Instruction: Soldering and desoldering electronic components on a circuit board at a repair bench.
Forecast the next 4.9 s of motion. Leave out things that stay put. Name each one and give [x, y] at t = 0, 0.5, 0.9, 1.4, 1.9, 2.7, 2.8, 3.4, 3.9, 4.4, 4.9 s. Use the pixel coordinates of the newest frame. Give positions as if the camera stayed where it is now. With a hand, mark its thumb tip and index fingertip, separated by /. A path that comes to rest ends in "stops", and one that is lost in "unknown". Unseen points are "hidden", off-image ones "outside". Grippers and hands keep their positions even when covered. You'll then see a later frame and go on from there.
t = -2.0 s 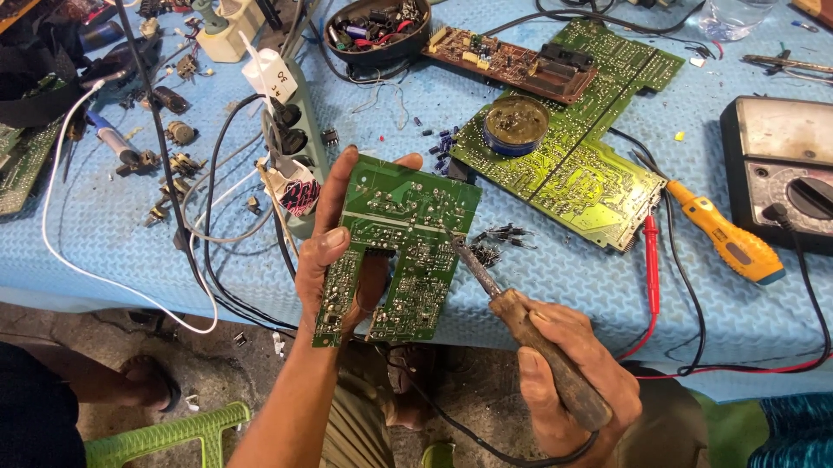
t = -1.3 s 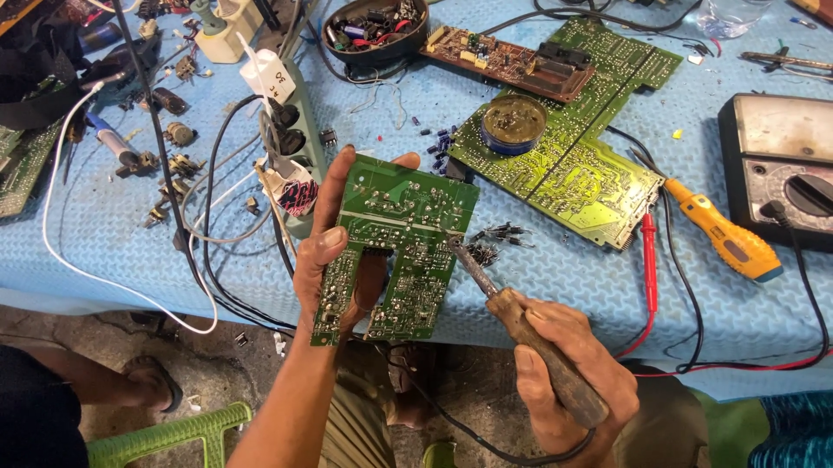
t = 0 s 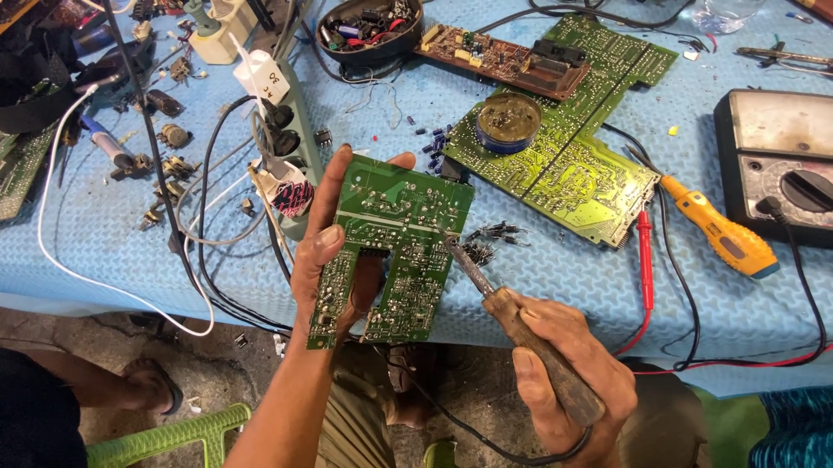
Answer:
right hand: [523, 356]/[524, 318] [521, 355]/[528, 323] [519, 360]/[526, 325] [520, 360]/[530, 325] [518, 355]/[526, 323] [512, 361]/[523, 324] [514, 354]/[525, 325] [506, 362]/[517, 332] [506, 358]/[518, 330] stops

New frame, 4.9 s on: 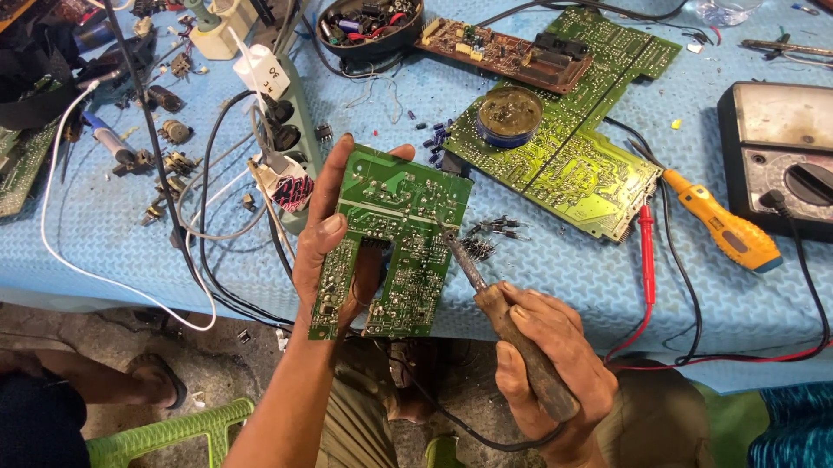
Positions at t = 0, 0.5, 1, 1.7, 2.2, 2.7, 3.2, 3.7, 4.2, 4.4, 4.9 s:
wooden-handled soldering iron: [504, 321] [504, 320] [504, 321] [516, 316] [540, 305] [529, 317] [516, 314] stops
right hand: [502, 349]/[512, 321] [504, 350]/[511, 323] [500, 351]/[512, 321] [514, 343]/[527, 313] [546, 324]/[550, 291] [531, 342]/[541, 310] [519, 343]/[527, 311] stops

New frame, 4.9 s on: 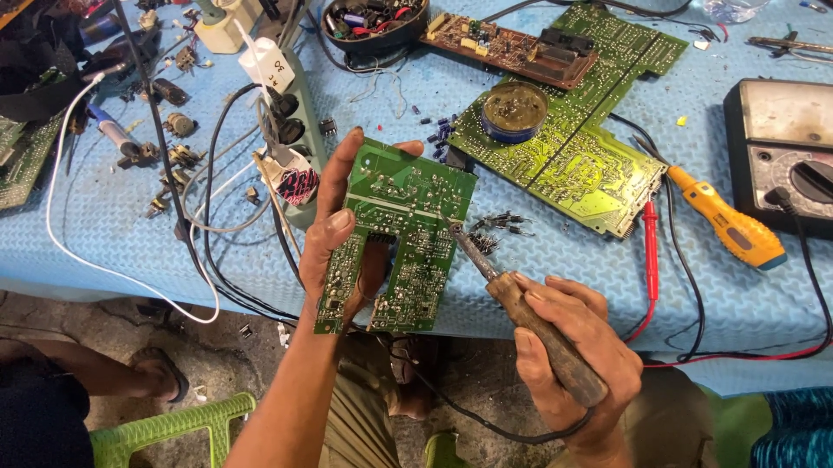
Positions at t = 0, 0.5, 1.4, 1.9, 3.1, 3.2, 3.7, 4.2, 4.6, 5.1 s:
wooden-handled soldering iron: [521, 308] [521, 307] [521, 307] [519, 307] [489, 320] [495, 319] stops
right hand: [524, 334]/[530, 303] [525, 334]/[530, 303] [525, 332]/[530, 304] [522, 334]/[526, 307] [479, 346]/[494, 329] [487, 343]/[498, 323] stops

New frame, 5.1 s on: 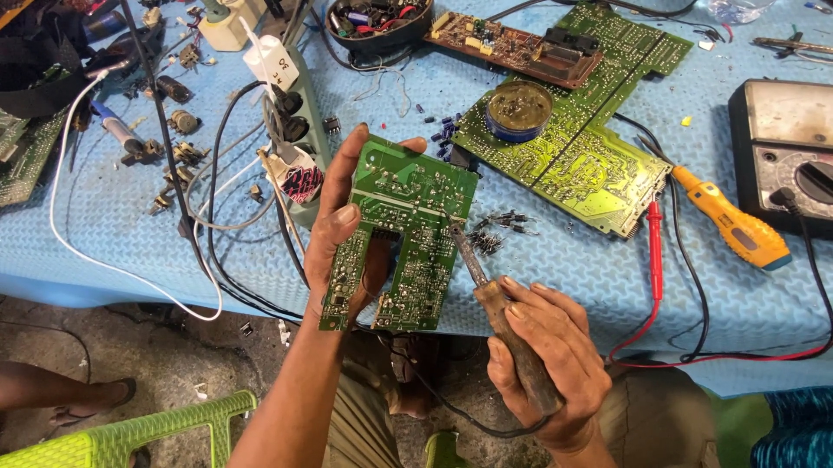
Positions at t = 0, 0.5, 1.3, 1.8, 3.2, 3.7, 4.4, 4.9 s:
right hand: [494, 343]/[506, 321] [495, 343]/[507, 323] [494, 342]/[506, 322] [490, 342]/[502, 321] [496, 344]/[508, 321] [496, 345]/[507, 321] [497, 342]/[506, 320] [508, 343]/[520, 311]

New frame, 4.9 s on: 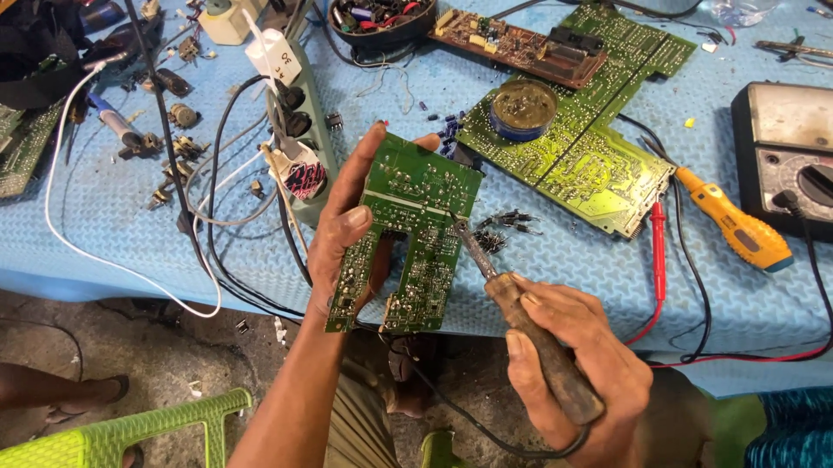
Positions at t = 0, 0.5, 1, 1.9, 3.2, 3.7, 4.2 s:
green notched circuit board with tan reverse: [410, 229] [414, 252] [420, 251] [429, 267] [400, 362] [397, 343] [391, 335]
wooden-handled soldering iron: [519, 315] [547, 321] [529, 333] [559, 349] [591, 357] [615, 412] [549, 431]
left hand: [365, 213]/[382, 130] [386, 246]/[372, 129] [395, 245]/[391, 167] [406, 291]/[407, 222] outside/[455, 435] [411, 433]/[439, 413] [378, 416]/[422, 392]
right hand: [514, 342]/[527, 310] [557, 347]/[566, 312] [525, 364]/[542, 328] [571, 382]/[576, 338] [608, 376]/[590, 335] [645, 446]/[637, 402] [564, 458]/[571, 410]

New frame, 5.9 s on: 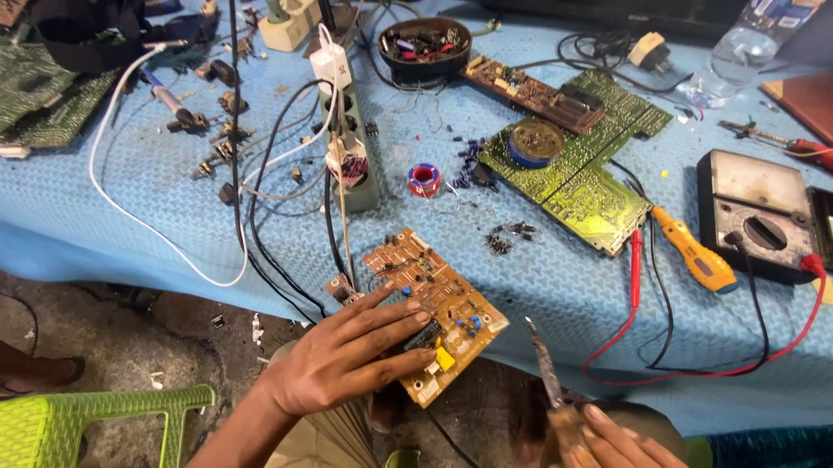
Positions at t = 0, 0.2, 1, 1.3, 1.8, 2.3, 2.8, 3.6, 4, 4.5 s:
green notched circuit board with tan reverse: [419, 312] [433, 316] [460, 253] [462, 254] [452, 239] [464, 239] [459, 241] [459, 251] stops
wooden-handled soldering iron: [565, 423] [602, 409] [613, 323] [599, 315] [638, 280] [627, 283] [604, 289] [596, 294] [589, 292] [586, 292]
left hand: [408, 369]/[430, 351] [400, 342]/[410, 311] [450, 235]/[460, 206] [455, 234]/[463, 209] [442, 209]/[454, 191] [452, 201]/[471, 190] [449, 205]/[457, 182] [451, 214]/[459, 194] [451, 213]/[463, 200] [450, 213]/[465, 203]
right hand: [575, 455]/[566, 431] [603, 428]/[574, 434] [628, 348]/[636, 317] [619, 326]/[617, 301] [630, 304]/[661, 282] [642, 290]/[646, 273] [620, 296]/[622, 276] [607, 302]/[614, 284] [596, 300]/[602, 280] [593, 302]/[602, 282]

